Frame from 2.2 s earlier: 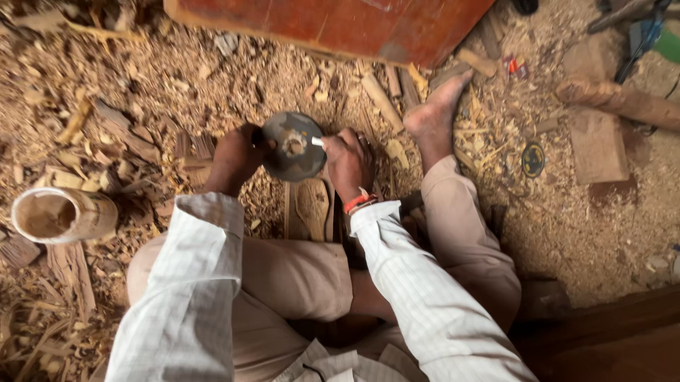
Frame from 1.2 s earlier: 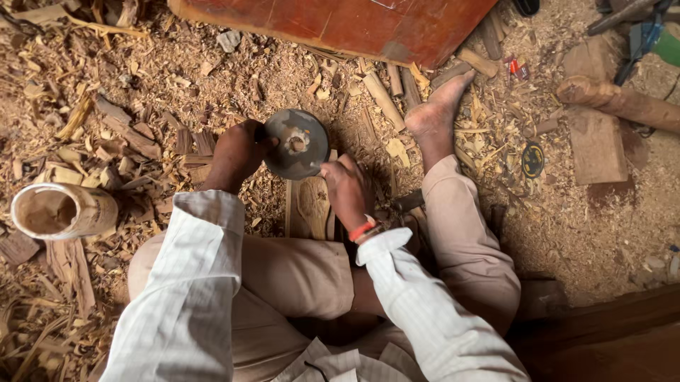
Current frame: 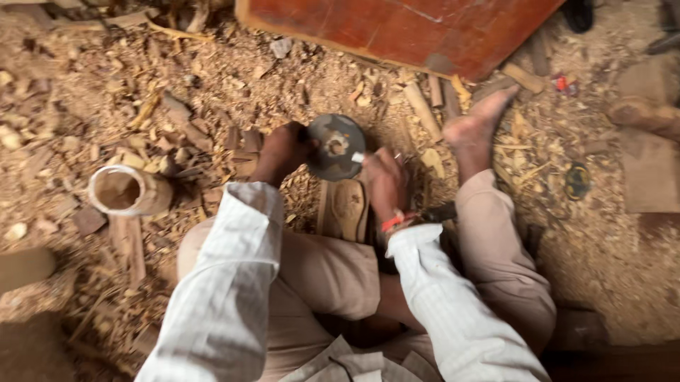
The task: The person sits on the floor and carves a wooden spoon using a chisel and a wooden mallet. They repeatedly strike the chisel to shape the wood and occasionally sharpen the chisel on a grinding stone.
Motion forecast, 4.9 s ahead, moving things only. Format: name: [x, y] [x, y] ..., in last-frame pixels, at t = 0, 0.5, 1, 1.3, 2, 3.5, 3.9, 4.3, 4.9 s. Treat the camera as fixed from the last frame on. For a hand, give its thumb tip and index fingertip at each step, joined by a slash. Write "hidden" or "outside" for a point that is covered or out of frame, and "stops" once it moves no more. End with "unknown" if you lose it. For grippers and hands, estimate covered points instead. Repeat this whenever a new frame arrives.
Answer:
round grey grinding stone: [335, 147] [232, 117] [234, 140] [247, 142] stops
small metal chisel: [370, 159] [383, 185] [425, 221] [407, 239] [355, 190] [356, 157] [355, 156] [353, 155] [359, 164]
wooden mallet: hidden hidden [421, 219] [421, 219] [421, 219] [400, 154] [414, 147] [413, 144] [402, 146]
left hand: [315, 144]/[304, 138] [220, 116]/[222, 121] [209, 108]/[213, 118] [372, 248]/[386, 276] [356, 189]/[355, 184] [351, 176]/[352, 161] [352, 176]/[350, 169] [358, 175]/[350, 168] [348, 175]/[351, 163]
right hand: [367, 164]/[365, 166] [388, 188]/[380, 177] [425, 220]/[417, 209] [414, 235]/[411, 231] [407, 235]/[415, 221] [404, 199]/[424, 155] [407, 184]/[431, 141] [412, 176]/[433, 134] [405, 189]/[427, 147]

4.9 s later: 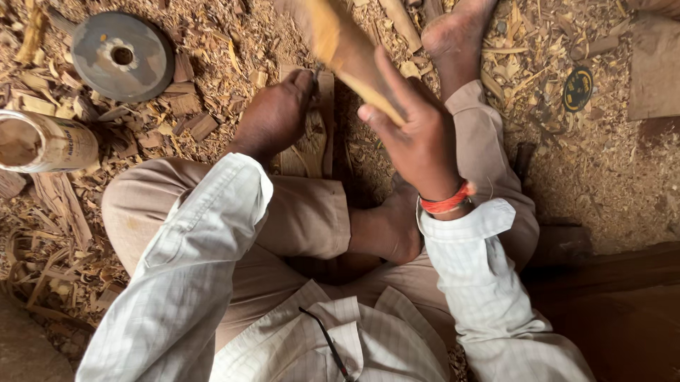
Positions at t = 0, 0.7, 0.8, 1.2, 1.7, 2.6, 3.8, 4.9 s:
small metal chisel: [313, 85] [306, 76] [304, 71] [312, 89] [300, 68] [300, 87] [279, 163] [275, 147]
wooden mallet: [351, 53] [351, 57] [367, 52] [338, 72] [394, 78] [383, 133] [378, 129] [378, 129]
left hand: [301, 99]/[304, 83] [312, 98]/[303, 90] [315, 100]/[305, 93] [316, 104]/[304, 95] [306, 89]/[299, 83] [306, 95]/[301, 77] [259, 93]/[274, 116] [238, 88]/[259, 113]
right hand: [360, 113]/[383, 52] [359, 106]/[375, 41] [368, 102]/[388, 39] [360, 111]/[374, 48] [408, 132]/[391, 114] [379, 147]/[390, 131] [410, 148]/[408, 134] [300, 185]/[308, 190]

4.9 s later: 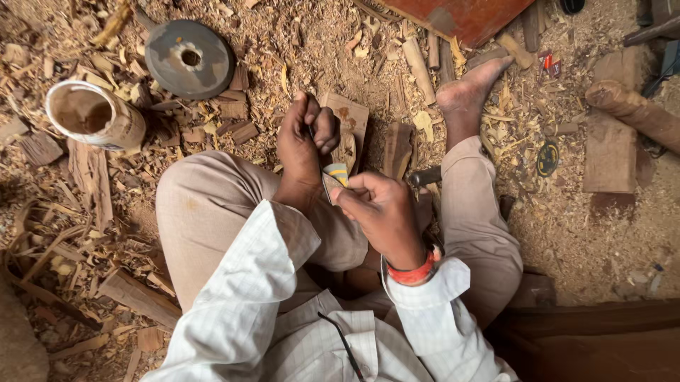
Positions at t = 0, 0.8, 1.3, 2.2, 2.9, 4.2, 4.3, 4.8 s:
small metal chisel: [314, 154] [324, 171] [321, 177] [324, 183] [327, 173] [329, 182] [329, 173] [331, 185]
folded sandpaper piece with yellow print: [335, 179] [345, 174] [346, 216] [339, 193] [341, 185] [344, 192] [343, 182] [353, 198]
left hand: [296, 93]/[307, 120] [301, 95]/[311, 122] [296, 92]/[307, 119] [310, 98]/[318, 126] [310, 101]/[317, 130] [312, 92]/[323, 124] [311, 99]/[320, 129] [314, 100]/[322, 130]
right hand: [335, 193]/[339, 199] [344, 186]/[345, 188] [346, 225]/[351, 224] [342, 205]/[348, 203] [336, 196]/[347, 201] [347, 205]/[356, 207] [339, 198]/[349, 200] [356, 215]/[363, 212]

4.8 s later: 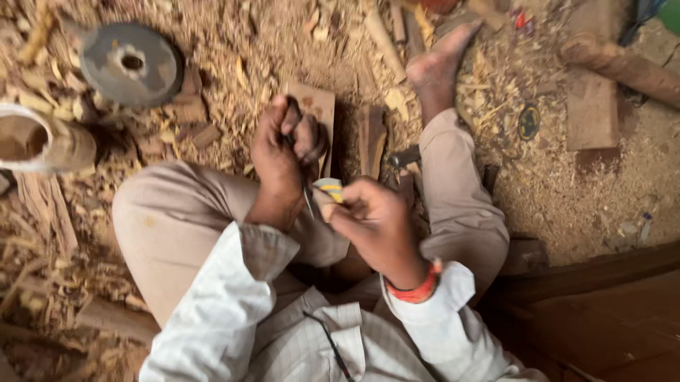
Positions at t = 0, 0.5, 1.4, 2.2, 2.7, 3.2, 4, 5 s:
small metal chisel: [303, 183] [302, 178] [310, 179] [300, 180] [296, 183] [284, 174] [295, 177] [379, 186]
folded sandpaper piece with yellow print: [327, 194] [342, 226] [323, 183] [329, 233] [321, 211] [347, 214] [393, 174] hidden
left hand: [276, 94]/[288, 126] [272, 96]/[284, 128] [285, 102]/[296, 134] [268, 86]/[280, 119] [260, 90]/[272, 119] [267, 87]/[268, 123] [270, 107]/[281, 124] [292, 186]/[299, 141]
right hand: [332, 212]/[338, 208] [342, 242]/[350, 239] [321, 202]/[333, 207] [325, 243]/[329, 237] [319, 221]/[334, 226] [347, 231]/[348, 227] [388, 180]/[392, 172] [380, 179]/[372, 172]

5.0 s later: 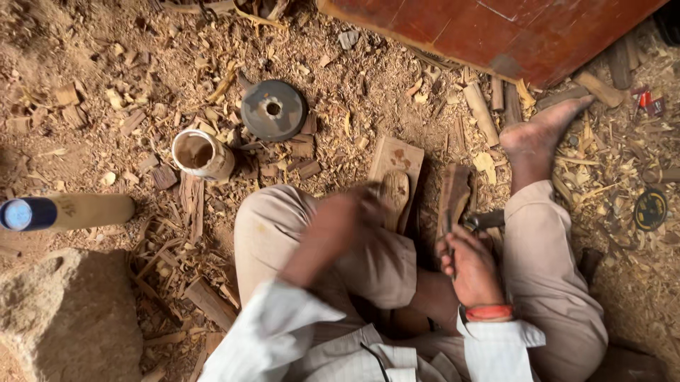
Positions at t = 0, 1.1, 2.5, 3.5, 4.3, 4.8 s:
round grey grinding stone: [273, 109] [276, 140] stops
small metal chisel: [450, 242] [444, 235] [424, 231] [313, 148] [309, 153] [308, 146]
white plastic water jar: [203, 155] [203, 155] [256, 121] [212, 166] stops
left hand: [368, 226]/[380, 189] [279, 170]/[287, 149] [250, 134]/[266, 100] [236, 179]/[174, 160] [256, 180]/[268, 165] [271, 195]/[279, 186]
right hand: [452, 235]/[444, 228] [445, 238]/[436, 229] [430, 240]/[426, 223] [316, 146]/[312, 147] [314, 151]/[310, 154] [313, 144]/[310, 150]

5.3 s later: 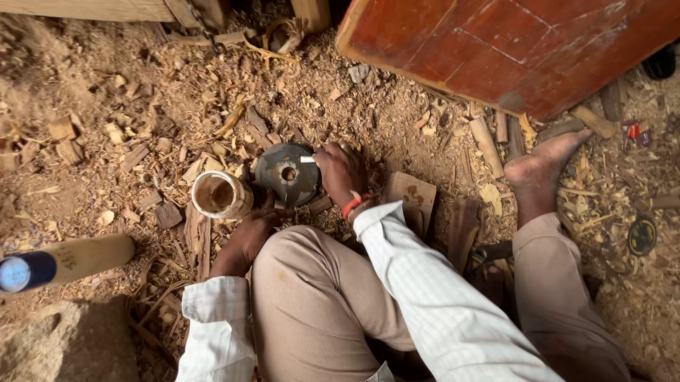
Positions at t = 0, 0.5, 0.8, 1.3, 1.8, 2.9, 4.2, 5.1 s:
small metal chisel: [317, 159] [315, 156] [319, 176] [318, 166] [316, 151] [465, 333] [436, 321] [411, 276]
left hand: [284, 230]/[292, 212] [283, 232]/[290, 213] [283, 226]/[290, 211] [283, 232]/[288, 211] [278, 213]/[289, 208] [470, 354]/[462, 350] [439, 259]/[447, 276] [385, 195]/[403, 231]
right hand: [322, 161]/[323, 164] [320, 157]/[320, 161] [328, 180]/[322, 179] [323, 162]/[324, 167] [321, 149]/[316, 146] [475, 336]/[475, 330] [483, 321]/[488, 312] [481, 255]/[484, 256]

